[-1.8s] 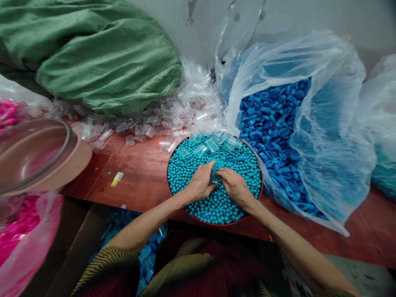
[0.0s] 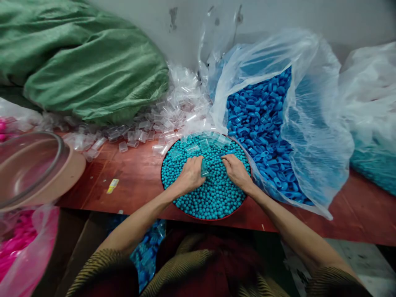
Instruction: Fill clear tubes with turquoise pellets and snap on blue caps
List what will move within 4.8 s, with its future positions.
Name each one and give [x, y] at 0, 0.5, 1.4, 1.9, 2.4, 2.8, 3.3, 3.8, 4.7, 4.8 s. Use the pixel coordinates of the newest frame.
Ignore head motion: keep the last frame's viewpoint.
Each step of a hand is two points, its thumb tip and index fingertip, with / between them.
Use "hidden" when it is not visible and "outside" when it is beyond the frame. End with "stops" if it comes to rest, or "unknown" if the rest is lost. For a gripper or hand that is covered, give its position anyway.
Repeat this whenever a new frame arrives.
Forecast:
left hand: [199, 176]/[203, 160] [196, 178]/[198, 164] [204, 175]/[201, 156] [203, 175]/[203, 169] [205, 172]/[205, 169] [200, 166]/[199, 167] [198, 163]/[200, 163] [201, 164]/[202, 163] [206, 170]/[205, 159] [205, 169]/[205, 161]
right hand: [222, 159]/[216, 158] [215, 151]/[213, 158] [219, 158]/[216, 157] [216, 159]/[215, 156] [216, 167]/[212, 163] [215, 163]/[213, 152] [218, 161]/[216, 157] [209, 168]/[199, 162] [210, 169]/[204, 168] [209, 170]/[204, 170]

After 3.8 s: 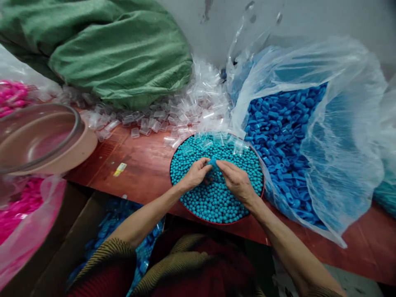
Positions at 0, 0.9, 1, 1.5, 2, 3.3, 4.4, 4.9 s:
clear pellet tube with blue cap: [212, 167] [216, 170] [214, 172] [213, 168] [208, 176] [143, 165] stops
handful of blue caps: hidden hidden hidden hidden hidden [279, 141] [244, 160] hidden
left hand: [214, 164]/[214, 164] [219, 172]/[219, 160] [219, 171]/[219, 162] [215, 172]/[215, 158] [215, 172]/[215, 165] stops
right hand: [222, 170]/[212, 162] [224, 171]/[217, 169] [223, 173]/[217, 171] [220, 167]/[218, 159] [200, 185]/[211, 161] [272, 137]/[278, 135] [251, 169]/[250, 164] [222, 164]/[219, 159]

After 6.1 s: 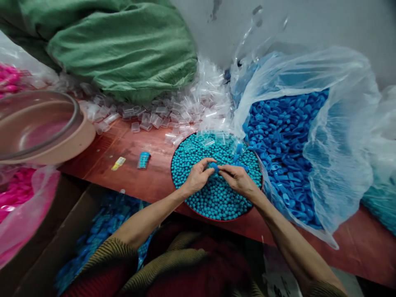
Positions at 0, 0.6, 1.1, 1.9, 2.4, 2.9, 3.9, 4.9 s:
clear pellet tube with blue cap: [212, 170] [218, 173] [214, 178] [149, 162] [139, 171] stops
clear pellet tube with blue cap: hidden hidden hidden hidden hidden [215, 163] [216, 163] [213, 172]
left hand: [215, 169]/[217, 162] [218, 176]/[217, 168] [218, 175]/[216, 165] [158, 160]/[157, 151] [215, 164]/[214, 157] [218, 165]/[217, 161] [220, 163]/[221, 154] [216, 171]/[218, 159]
right hand: [219, 171]/[213, 170] [225, 166]/[221, 162] [204, 186]/[213, 161] [231, 165]/[226, 162] [232, 166]/[234, 165] [230, 167]/[226, 163] [223, 163]/[217, 157] [204, 182]/[217, 156]

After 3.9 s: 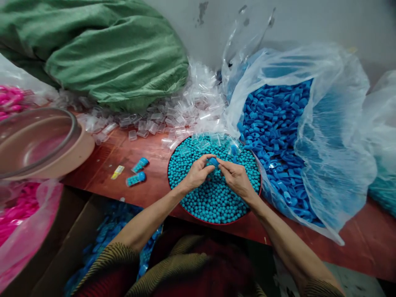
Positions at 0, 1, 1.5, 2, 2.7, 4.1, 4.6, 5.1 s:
clear pellet tube with blue cap: [212, 166] [210, 176] [200, 177] [153, 171] stops
left hand: [215, 167]/[216, 157] [211, 175]/[213, 162] [201, 175]/[204, 168] [185, 166]/[185, 159] [215, 165]/[214, 160] [217, 166]/[218, 159] [215, 169]/[216, 156] [214, 170]/[216, 158]
right hand: [218, 166]/[212, 161] [201, 186]/[211, 159] [196, 186]/[201, 166] [243, 178]/[231, 173] [229, 166]/[223, 162] [220, 163]/[215, 161] [223, 162]/[218, 159] [217, 169]/[212, 168]

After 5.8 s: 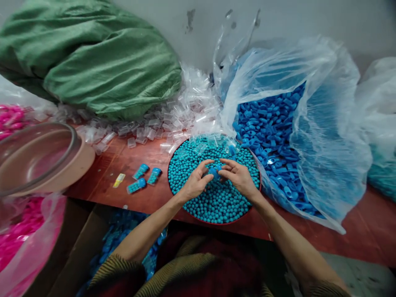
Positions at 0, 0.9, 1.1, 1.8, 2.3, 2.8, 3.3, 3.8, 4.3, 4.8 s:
clear pellet tube with blue cap: [214, 172] [211, 179] [208, 178] [199, 182] [144, 180] [141, 186] [139, 192] stops
left hand: [213, 176]/[215, 163] [213, 173]/[215, 166] [211, 176]/[211, 167] [201, 178]/[200, 172] [144, 176]/[144, 168] [180, 157]/[188, 151] [208, 169]/[210, 160] [214, 173]/[213, 165] [208, 172]/[210, 164] [209, 170]/[212, 163]
right hand: [219, 170]/[215, 161] [201, 185]/[211, 163] [203, 188]/[208, 161] [190, 190]/[198, 167] [191, 170]/[188, 161] [201, 154]/[196, 148] [215, 165]/[209, 157] [214, 148]/[214, 146] [214, 158]/[208, 157] [215, 159]/[207, 154]

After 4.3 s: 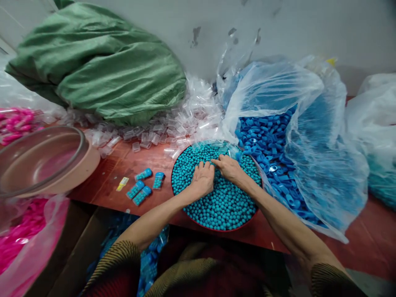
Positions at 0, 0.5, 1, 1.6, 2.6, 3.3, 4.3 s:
bunch of clear tubes: [213, 167] [216, 168] [207, 170] [214, 172] [206, 169] [212, 170] [199, 178]
left hand: [211, 177]/[213, 170] [212, 175]/[215, 169] [208, 181]/[206, 171] [212, 181]/[213, 163] [205, 180]/[204, 167] [211, 180]/[212, 160] [196, 188]/[198, 167]
right hand: [217, 164]/[211, 163] [218, 164]/[210, 160] [201, 154]/[196, 150] [217, 171]/[210, 165] [208, 152]/[202, 151] [214, 162]/[209, 161] [216, 182]/[216, 165]

